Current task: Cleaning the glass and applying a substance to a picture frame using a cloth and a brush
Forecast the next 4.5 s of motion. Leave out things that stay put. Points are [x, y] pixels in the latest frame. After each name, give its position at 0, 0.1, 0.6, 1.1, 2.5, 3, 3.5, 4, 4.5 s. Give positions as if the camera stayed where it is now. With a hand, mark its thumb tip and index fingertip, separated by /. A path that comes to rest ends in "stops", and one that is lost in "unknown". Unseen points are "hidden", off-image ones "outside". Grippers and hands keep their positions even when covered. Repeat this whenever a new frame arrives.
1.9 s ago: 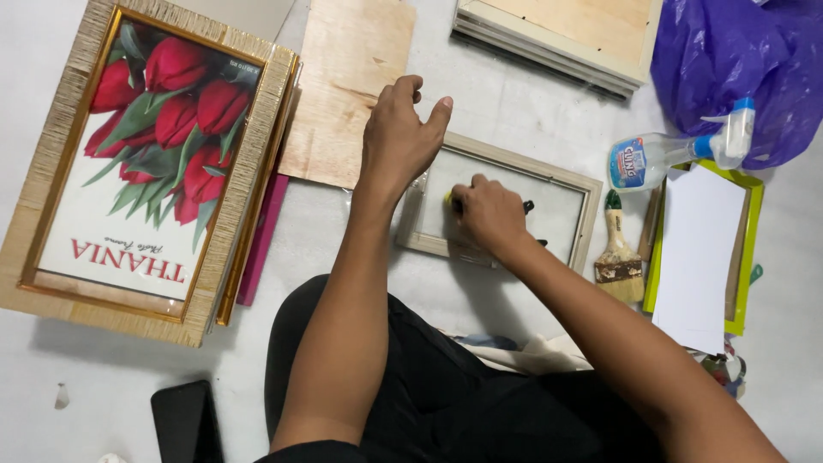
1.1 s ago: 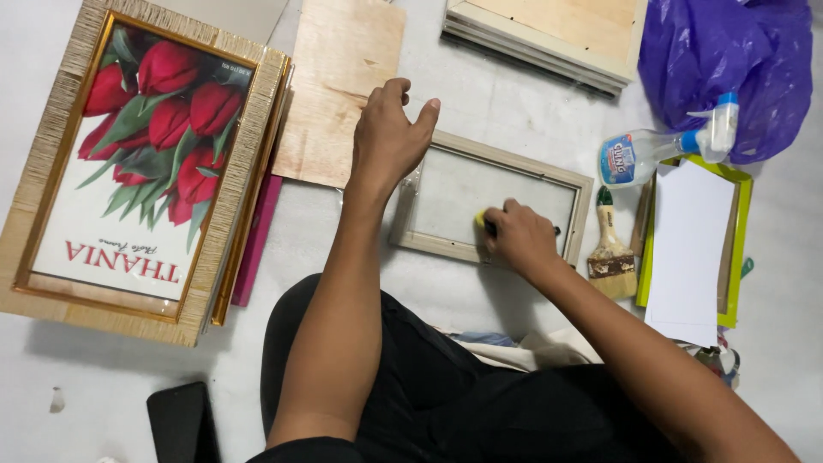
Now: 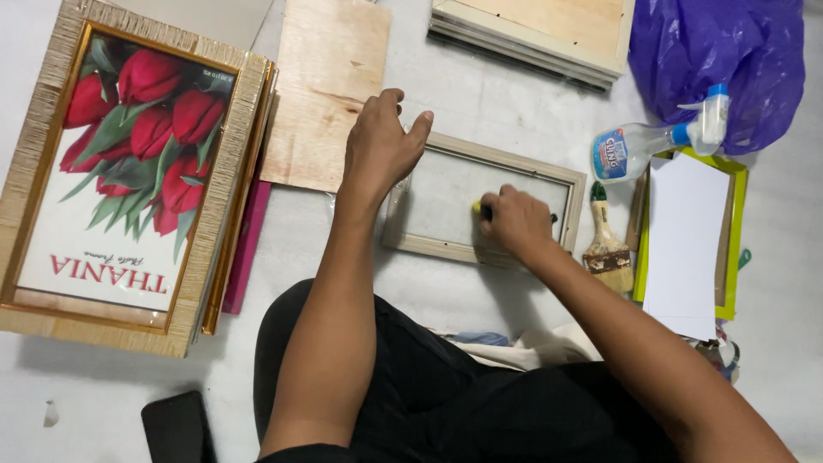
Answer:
yellow and black cloth: [482, 208] [486, 189] [454, 226] [432, 163] [541, 222] [546, 197] [447, 183] [429, 185] [532, 225]
left hand: [427, 120]/[398, 100] [428, 120]/[398, 101] [428, 122]/[400, 102] [425, 125]/[398, 104] [436, 133]/[408, 112] [436, 132]/[406, 110] [431, 130]/[404, 109] [430, 132]/[402, 112] [434, 140]/[407, 119]
right hand: [488, 219]/[489, 209] [489, 199]/[493, 192] [458, 243]/[460, 229] [437, 176]/[438, 164] [541, 233]/[545, 225] [541, 204]/[548, 195] [455, 198]/[453, 183] [439, 209]/[436, 185] [539, 249]/[530, 222]

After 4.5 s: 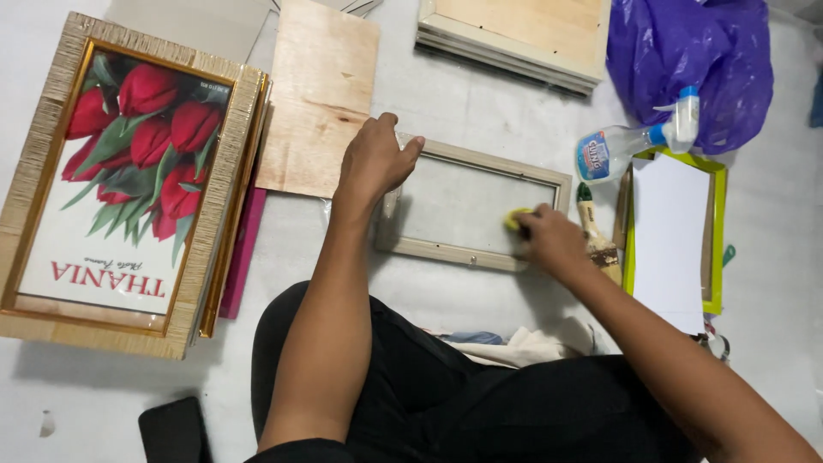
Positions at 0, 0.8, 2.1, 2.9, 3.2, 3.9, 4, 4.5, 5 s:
yellow and black cloth: [518, 223] [430, 182] [504, 199] [416, 186] [498, 205] [408, 190] [436, 191] [495, 195] [409, 172]
right hand: [526, 246]/[516, 220] [436, 206]/[430, 180] [502, 209]/[504, 198] [417, 203]/[421, 187] [503, 215]/[504, 211] [409, 204]/[412, 198] [439, 202]/[440, 199] [500, 205]/[502, 205] [413, 178]/[418, 171]

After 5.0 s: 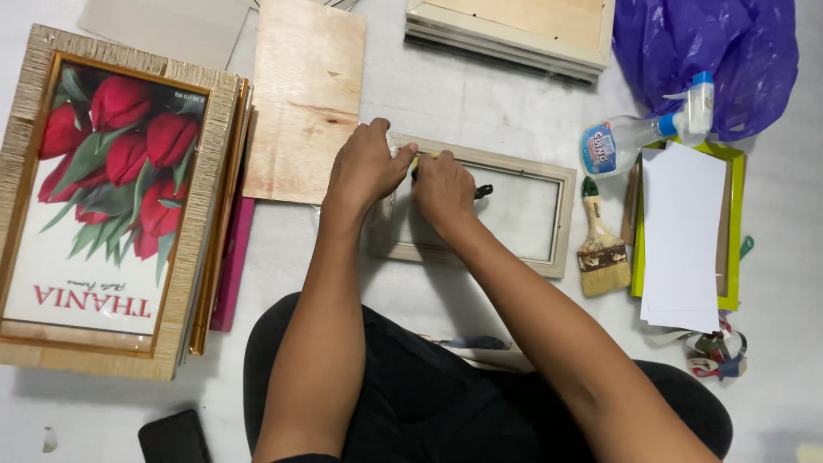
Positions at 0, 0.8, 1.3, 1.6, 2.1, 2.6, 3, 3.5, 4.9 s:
yellow and black cloth: [417, 172] [459, 200] [468, 193] [538, 200] [409, 189] [530, 196] [424, 190] [519, 195] [447, 193]
right hand: [421, 178]/[426, 170] [459, 215]/[463, 207] [471, 206]/[470, 197] [544, 210]/[546, 206] [416, 204]/[417, 192] [535, 207]/[537, 197] [427, 207]/[428, 194] [518, 207]/[520, 197] [450, 207]/[452, 202]

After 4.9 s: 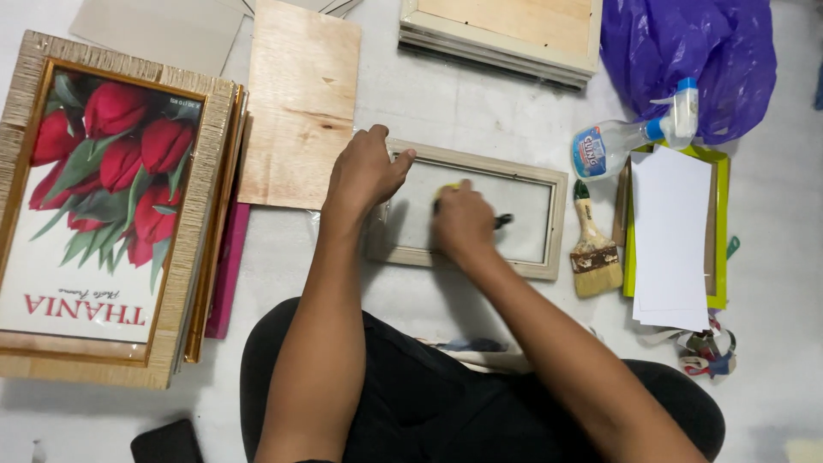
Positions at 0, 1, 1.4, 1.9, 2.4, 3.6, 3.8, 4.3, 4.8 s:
yellow and black cloth: [444, 195] [449, 202] [444, 184] [530, 221] [528, 199] [518, 208] [482, 227] [519, 206] [500, 206]
right hand: [447, 209]/[449, 204] [448, 219]/[456, 206] [445, 199]/[450, 189] [533, 237]/[530, 220] [523, 206]/[531, 196] [512, 220]/[518, 208] [479, 241]/[477, 224] [514, 218]/[517, 204] [499, 218]/[496, 209]

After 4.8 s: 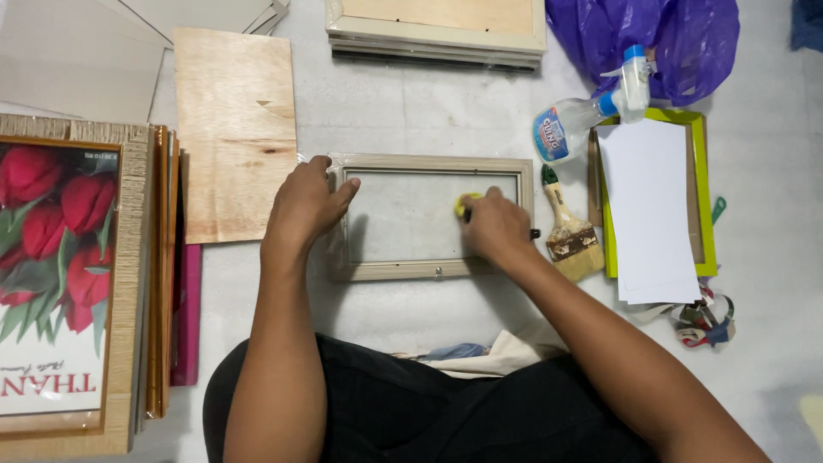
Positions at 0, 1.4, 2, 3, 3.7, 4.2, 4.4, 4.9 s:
yellow and black cloth: [465, 206] [461, 207] [397, 225] [367, 194] [500, 199] [441, 234] [488, 237] [422, 202]
left hand: [353, 186]/[326, 169] [356, 187]/[327, 169] [343, 153]/[308, 131] [337, 142]/[302, 124] [356, 147]/[324, 128] [356, 155]/[327, 136] [360, 157]/[330, 139] [363, 162]/[334, 144]
right hand: [465, 219]/[462, 208] [459, 219]/[457, 207] [405, 243]/[391, 227] [372, 208]/[367, 200] [501, 211]/[507, 210] [449, 249]/[434, 233] [489, 253]/[486, 239] [414, 219]/[420, 212]

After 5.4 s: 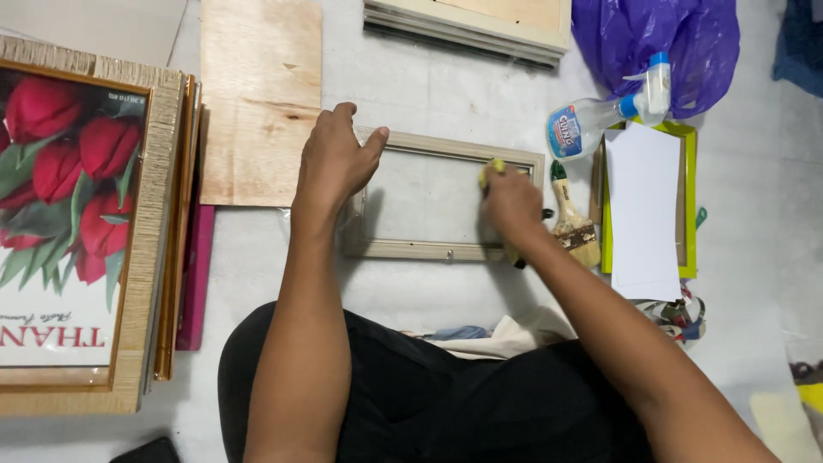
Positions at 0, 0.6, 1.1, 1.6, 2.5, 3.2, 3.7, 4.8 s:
yellow and black cloth: [492, 176] [390, 200] [394, 184] [476, 220] [474, 190] [419, 167] [590, 250] [561, 284]
left hand: [382, 137]/[349, 114] [376, 132]/[340, 103] [380, 134]/[342, 107] [382, 139]/[347, 115] [373, 144]/[340, 122] stops
right hand: [491, 189]/[488, 175] [396, 226]/[384, 205] [404, 205]/[391, 191] [486, 232]/[472, 220] [476, 207]/[473, 195] [421, 180]/[417, 169] [578, 210]/[580, 199] [560, 211]/[568, 205]

